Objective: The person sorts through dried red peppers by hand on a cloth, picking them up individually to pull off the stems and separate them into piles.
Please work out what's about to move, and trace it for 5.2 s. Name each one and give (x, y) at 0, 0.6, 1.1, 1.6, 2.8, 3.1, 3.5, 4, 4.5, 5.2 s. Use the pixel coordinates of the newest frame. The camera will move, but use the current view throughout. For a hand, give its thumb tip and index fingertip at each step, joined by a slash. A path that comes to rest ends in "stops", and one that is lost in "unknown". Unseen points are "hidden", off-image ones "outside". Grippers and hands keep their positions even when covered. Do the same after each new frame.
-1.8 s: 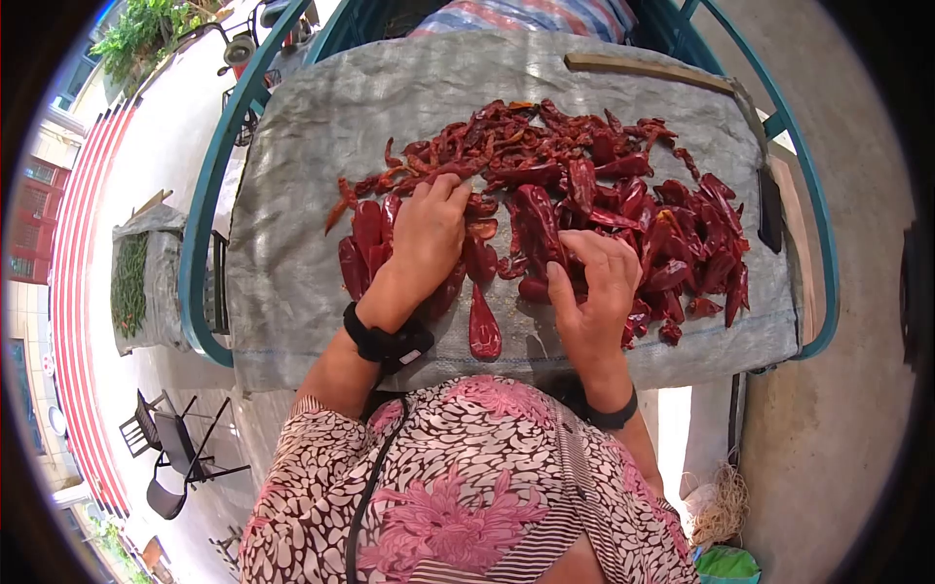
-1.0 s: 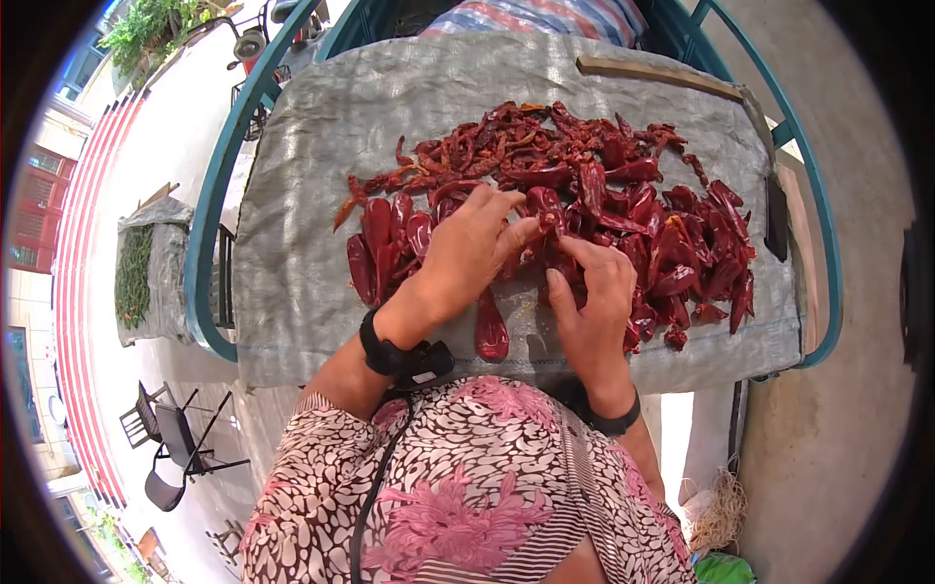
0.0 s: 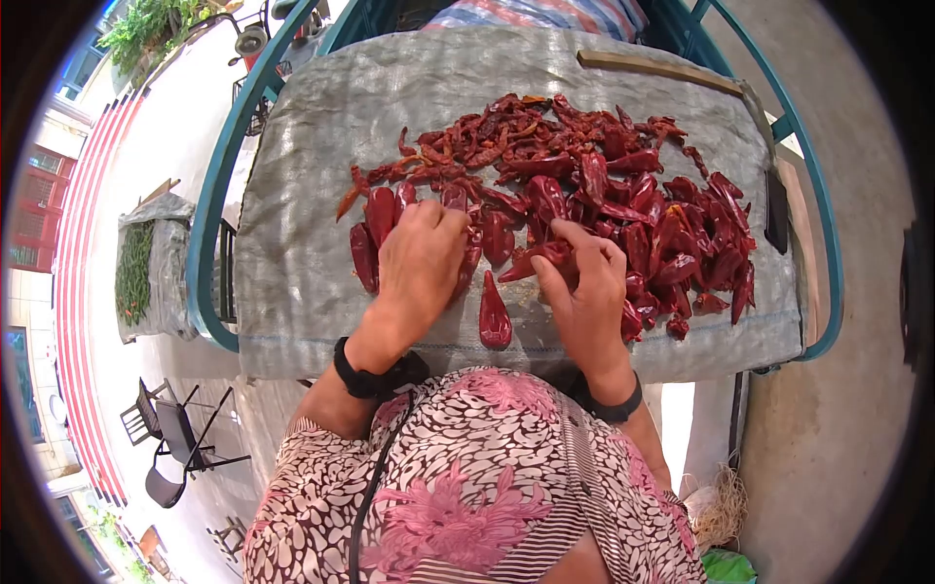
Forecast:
tapered red dried pepper: (529, 264) (521, 241) (487, 254) hidden hidden hidden hidden hidden hidden hidden
bright red dried pepper: hidden hidden (534, 252) (534, 279) hidden hidden hidden hidden hidden hidden
slender red dried pepper: hidden hidden hidden hidden (549, 262) (549, 262) (515, 279) hidden hidden hidden
short red dried pepper: hidden hidden hidden hidden hidden hidden hidden (521, 265) (512, 262) (458, 260)
left hand: (457, 234)/(467, 219) (504, 261)/(506, 242) (488, 283)/(485, 257) (515, 306)/(521, 287) (460, 262)/(467, 230) (454, 231)/(462, 204) (520, 290)/(521, 274) (461, 240)/(457, 227) (488, 273)/(488, 255) (477, 273)/(449, 250)
right hand: (541, 261)/(555, 227) (548, 251)/(560, 218) (565, 238)/(575, 213) (550, 256)/(546, 244) (566, 230)/(566, 210) (571, 231)/(571, 206) (544, 252)/(535, 247) (575, 225)/(575, 210) (527, 263)/(527, 241) (560, 237)/(560, 215)

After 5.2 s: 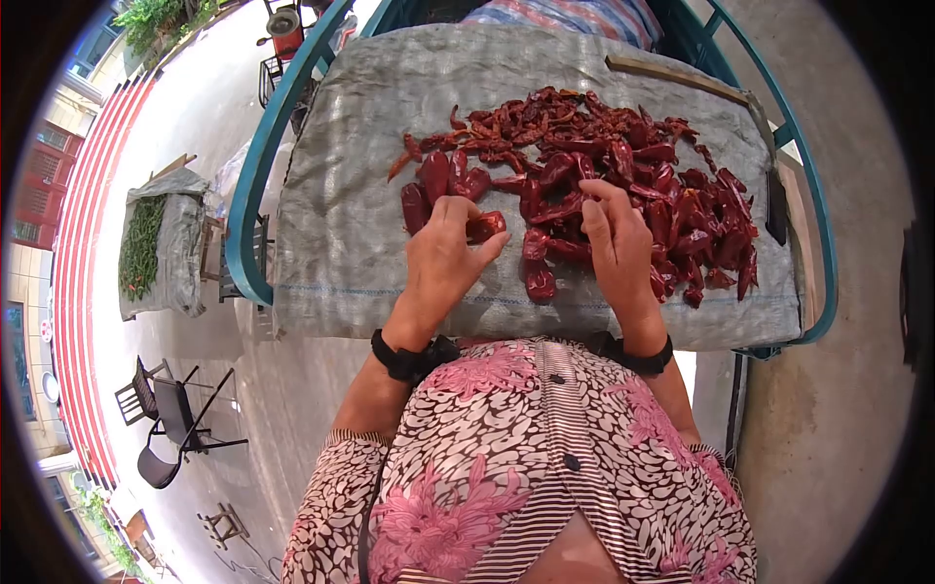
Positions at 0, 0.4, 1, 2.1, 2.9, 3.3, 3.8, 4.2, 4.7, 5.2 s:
plump glossy red dried pepper: (434, 175) (434, 175) (434, 175) (434, 175) (424, 155) (400, 152) stops
short red dried pepper: (484, 226) (467, 215) hidden hidden hidden hidden hidden hidden hidden hidden
wrinkled dark red dried pepper: (536, 245) (523, 255) (533, 246) (487, 261) (483, 233) hidden hidden hidden hidden hidden
pointed red dried pepper: hidden hidden hidden hidden hidden (512, 239) (475, 215) hidden hidden hidden
long smooth red dried pepper: hidden hidden hidden hidden hidden hidden (497, 203) (499, 229) (449, 225) (466, 198)
left hand: (501, 240)/(476, 216) (533, 271)/(526, 243) (481, 222)/(473, 194) (470, 274)/(474, 255) (457, 197)/(443, 193) (486, 261)/(485, 247) (477, 219)/(460, 202) (493, 254)/(486, 224) (434, 198)/(424, 176) (495, 233)/(479, 204)
right hand: (585, 203)/(585, 186) (539, 230)/(535, 219) (538, 233)/(535, 219) (482, 269)/(482, 237) (531, 229)/(543, 196) (525, 235)/(522, 222) (532, 207)/(537, 181) (518, 214)/(517, 201) (537, 199)/(539, 175) (503, 208)/(505, 184)

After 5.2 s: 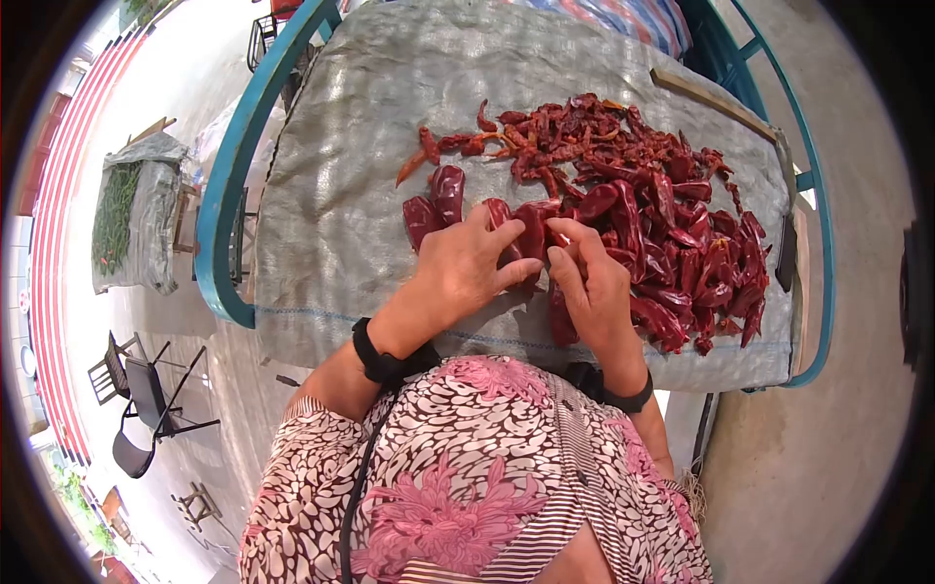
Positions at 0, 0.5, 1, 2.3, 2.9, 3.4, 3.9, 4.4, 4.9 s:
broad dark red dried pepper: (421, 222) (421, 222) hidden (428, 217) (489, 264) hidden hidden hidden hidden
plump glossy red dried pepper: (447, 193) (447, 193) (449, 190) (528, 175) (528, 175) (528, 175) (528, 175) hidden hidden
long smooth red dried pepper: (498, 219) (477, 217) (469, 238) (480, 235) (480, 235) (480, 235) hidden hidden hidden
long dark red dried pepper: (530, 231) (543, 236) (522, 252) (521, 248) (531, 250) (522, 248) hidden hidden hidden
left hand: (531, 267)/(514, 229) (513, 267)/(512, 258) (465, 209)/(445, 170) (433, 239)/(411, 180) (505, 282)/(511, 242) (478, 238)/(473, 202) (514, 202)/(517, 152) (551, 184)/(566, 147) (665, 246)/(651, 235)
right hand: (552, 251)/(555, 221) (564, 248)/(567, 221) (599, 225)/(608, 191) (565, 245)/(572, 211) (570, 252)/(560, 234) (578, 269)/(572, 252) (599, 291)/(596, 275) (639, 299)/(636, 284) (607, 305)/(617, 266)

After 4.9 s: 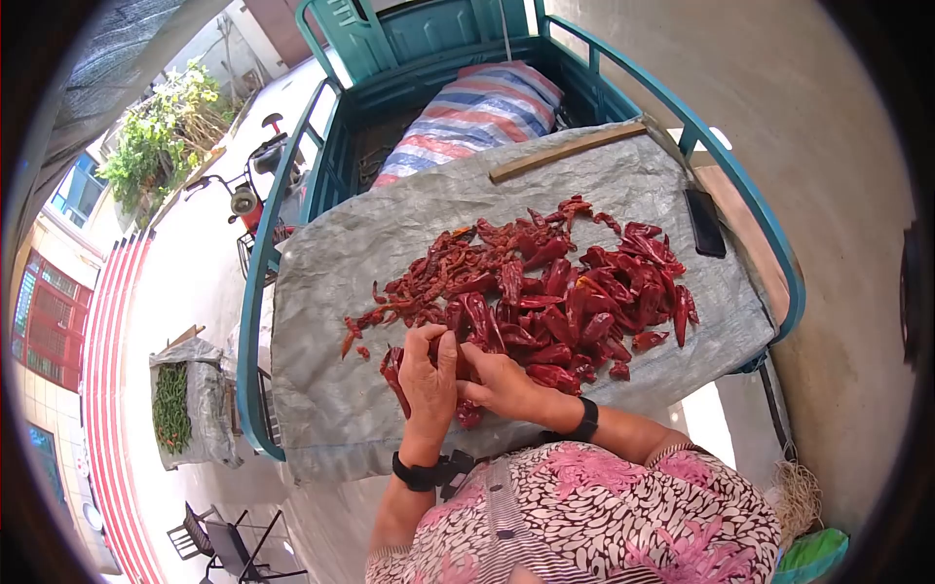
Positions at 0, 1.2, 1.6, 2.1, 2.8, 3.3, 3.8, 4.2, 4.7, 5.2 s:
narrow dark red dried pepper: hidden (414, 365) (426, 386) (407, 413) (396, 390) (383, 379) hidden hidden hidden hidden
left hand: (448, 333)/(441, 331) (403, 393)/(399, 396) (416, 388)/(411, 394) (373, 388)/(375, 379) (383, 385)/(360, 373) (394, 373)/(382, 372) (407, 363)/(383, 349) (419, 354)/(392, 332) (400, 365)/(395, 347) (401, 369)/(392, 349)
right hand: (448, 387)/(456, 358) (433, 398)/(434, 390) (438, 408)/(442, 403) (413, 407)/(412, 399) (427, 394)/(422, 384) (444, 409)/(437, 405) (469, 423)/(460, 415) (503, 414)/(493, 405) (462, 403)/(458, 383) (446, 405)/(444, 401)

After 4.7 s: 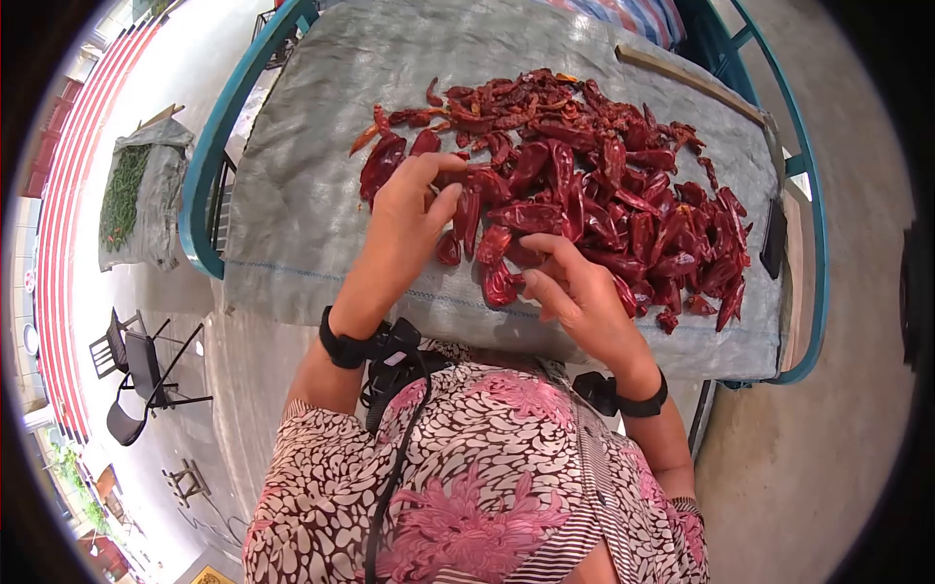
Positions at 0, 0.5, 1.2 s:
left hand: (454, 191)/(457, 163) (451, 197)/(448, 164) (492, 233)/(513, 191)
right hand: (528, 279)/(525, 248) (494, 269)/(490, 264) (517, 232)/(527, 202)

